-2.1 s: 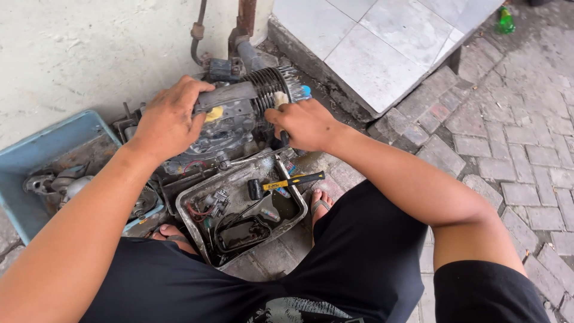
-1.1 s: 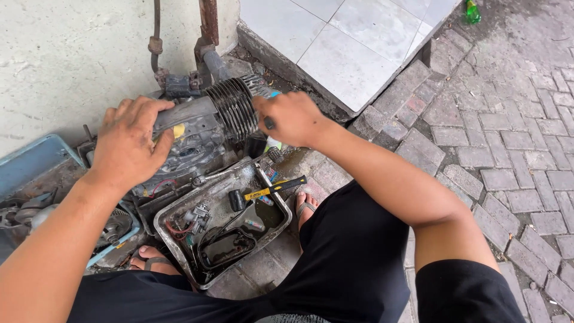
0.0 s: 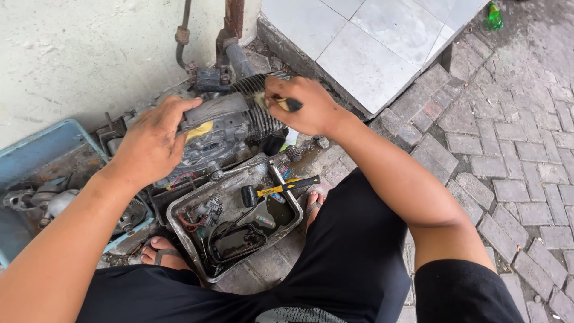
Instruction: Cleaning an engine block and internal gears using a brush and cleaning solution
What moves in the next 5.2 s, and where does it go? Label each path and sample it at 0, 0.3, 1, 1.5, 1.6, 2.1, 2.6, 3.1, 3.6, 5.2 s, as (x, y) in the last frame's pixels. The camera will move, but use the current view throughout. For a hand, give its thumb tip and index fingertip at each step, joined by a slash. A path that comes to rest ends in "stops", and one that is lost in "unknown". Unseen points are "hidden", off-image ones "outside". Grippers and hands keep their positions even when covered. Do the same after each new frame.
wooden paintbrush with black handle tip: (280, 102) (286, 99) (281, 108) (273, 139) (266, 157) (238, 181) (230, 189) (266, 192) (286, 200) (89, 86)
metal gear cluster on a shaft: (131, 214) (131, 214) (131, 214) (131, 214) (131, 214) (131, 214) (131, 214) (139, 206) (139, 205) outside
left hand: (184, 132)/(194, 106) (181, 137)/(191, 106) (182, 133)/(189, 104) (180, 137)/(191, 105) (179, 142)/(174, 110) (75, 265)/(64, 259) (98, 251)/(93, 254) (142, 220)/(116, 201) (136, 221)/(128, 199) unknown
right hand: (267, 102)/(270, 104) (272, 98)/(273, 103) (270, 112)/(268, 112) (263, 144)/(260, 137) (256, 162)/(251, 157) (236, 190)/(234, 182) (229, 194)/(231, 187) (264, 199)/(267, 192) (285, 206)/(286, 202) (1, 137)/outside

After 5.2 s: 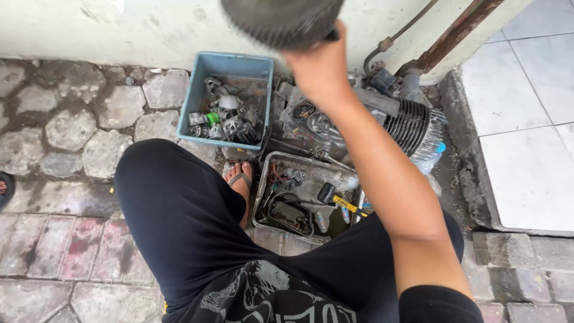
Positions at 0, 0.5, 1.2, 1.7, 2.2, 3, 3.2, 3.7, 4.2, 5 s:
wooden paintbrush with black handle tip: (333, 34) (356, 17) (346, 41) (438, 22) (433, 16) (406, 58) (412, 59) (406, 68) (409, 90) (308, 35)
metal gear cluster on a shaft: (282, 16) (320, 15) (314, 38) (347, 70) (330, 72) (326, 68) (324, 69) (327, 68) (328, 73) (328, 73)
plastic bottle of green liquid with blue cap: (429, 160) (429, 160) (429, 160) (429, 160) (429, 160) (429, 160) (429, 160) (429, 160) (429, 160) (412, 175)
right hand: (277, 34)/(282, 28) (309, 31)/(325, 32) (321, 58)/(343, 29) (392, 39)/(427, 38) (416, 3)/(405, 9) (392, 59)/(391, 60) (407, 49)/(404, 53) (394, 58)/(393, 65) (398, 105)/(409, 105) (418, 163)/(439, 135)

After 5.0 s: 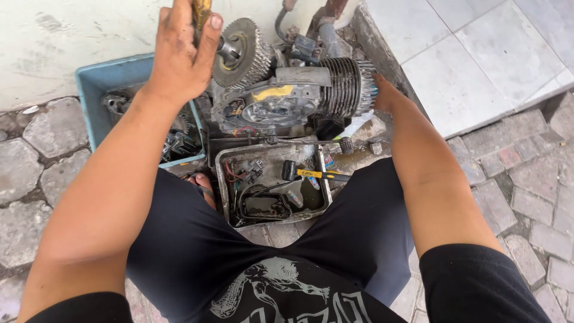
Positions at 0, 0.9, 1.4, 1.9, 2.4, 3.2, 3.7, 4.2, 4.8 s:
wooden paintbrush with black handle tip: (201, 13) (155, 14) (281, 56) (170, 24) outside outside outside outside outside
plastic bottle of green liquid with blue cap: (361, 120) (427, 88) (371, 83) (261, 73) (324, 96) outside outside outside outside
left hand: (213, 22)/outside (169, 25)/outside (302, 158)/(289, 62) (223, 121)/(217, 11) (162, 7)/(250, 43) (185, 16)/(162, 13) (184, 26)/(164, 21) (189, 27)/(167, 21) (213, 7)/outside
right hand: (361, 106)/(370, 73) (426, 86)/(455, 64) unknown

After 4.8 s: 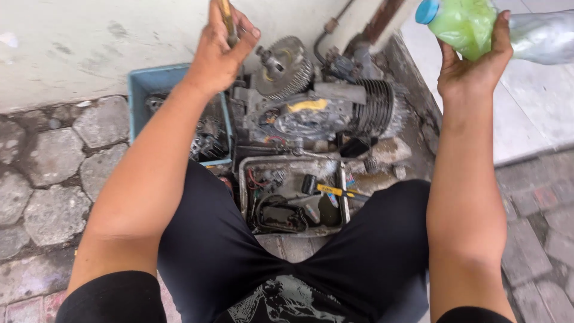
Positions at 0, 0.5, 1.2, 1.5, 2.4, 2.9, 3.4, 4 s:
wooden paintbrush with black handle tip: (227, 16) (246, 38) (253, 18) (252, 20) (271, 8) (351, 72) (306, 115) (302, 123)
plastic bottle of green liquid with blue cap: (498, 31) (438, 130) (402, 127) (397, 121) hidden hidden hidden hidden
left hand: (256, 31)/(243, 16) (268, 37)/(260, 32) (277, 38)/(264, 20) (275, 39)/(262, 23) (283, 32)/(262, 21) (299, 80)/(313, 47) (246, 48)/(249, 51) (251, 51)/(254, 49)
right hand: (507, 13)/(490, 9) (459, 122)/(441, 123) (409, 116)/(403, 122) (405, 111)/(404, 116) (465, 65)/(467, 66) (329, 64)/(326, 60) (303, 118)/(301, 113) (298, 128)/(305, 129)

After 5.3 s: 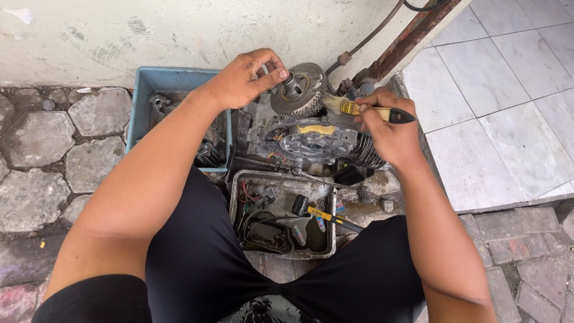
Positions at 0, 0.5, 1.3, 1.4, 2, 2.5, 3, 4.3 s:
wooden paintbrush with black handle tip: (368, 111) (368, 111) (359, 124) (349, 131) (327, 138) (297, 158) (312, 140) (373, 94)
right hand: (364, 105)/(356, 109) (365, 105)/(355, 107) (344, 120)/(337, 122) (338, 129)/(333, 134) (321, 140)/(325, 152) (296, 157)/(293, 159) (312, 144)/(314, 159) (371, 84)/(360, 93)

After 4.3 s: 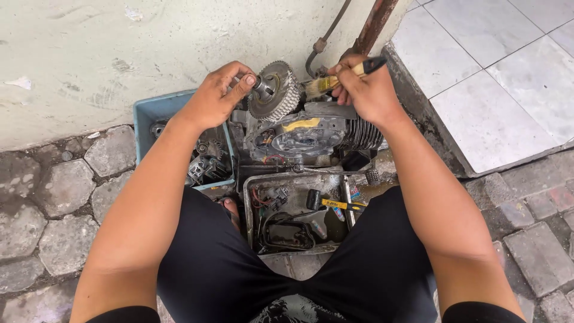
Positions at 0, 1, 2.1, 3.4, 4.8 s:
right hand: (338, 68)/(331, 79) (340, 68)/(326, 74) (343, 66)/(324, 65) (335, 81)/(325, 84) (349, 63)/(333, 62)

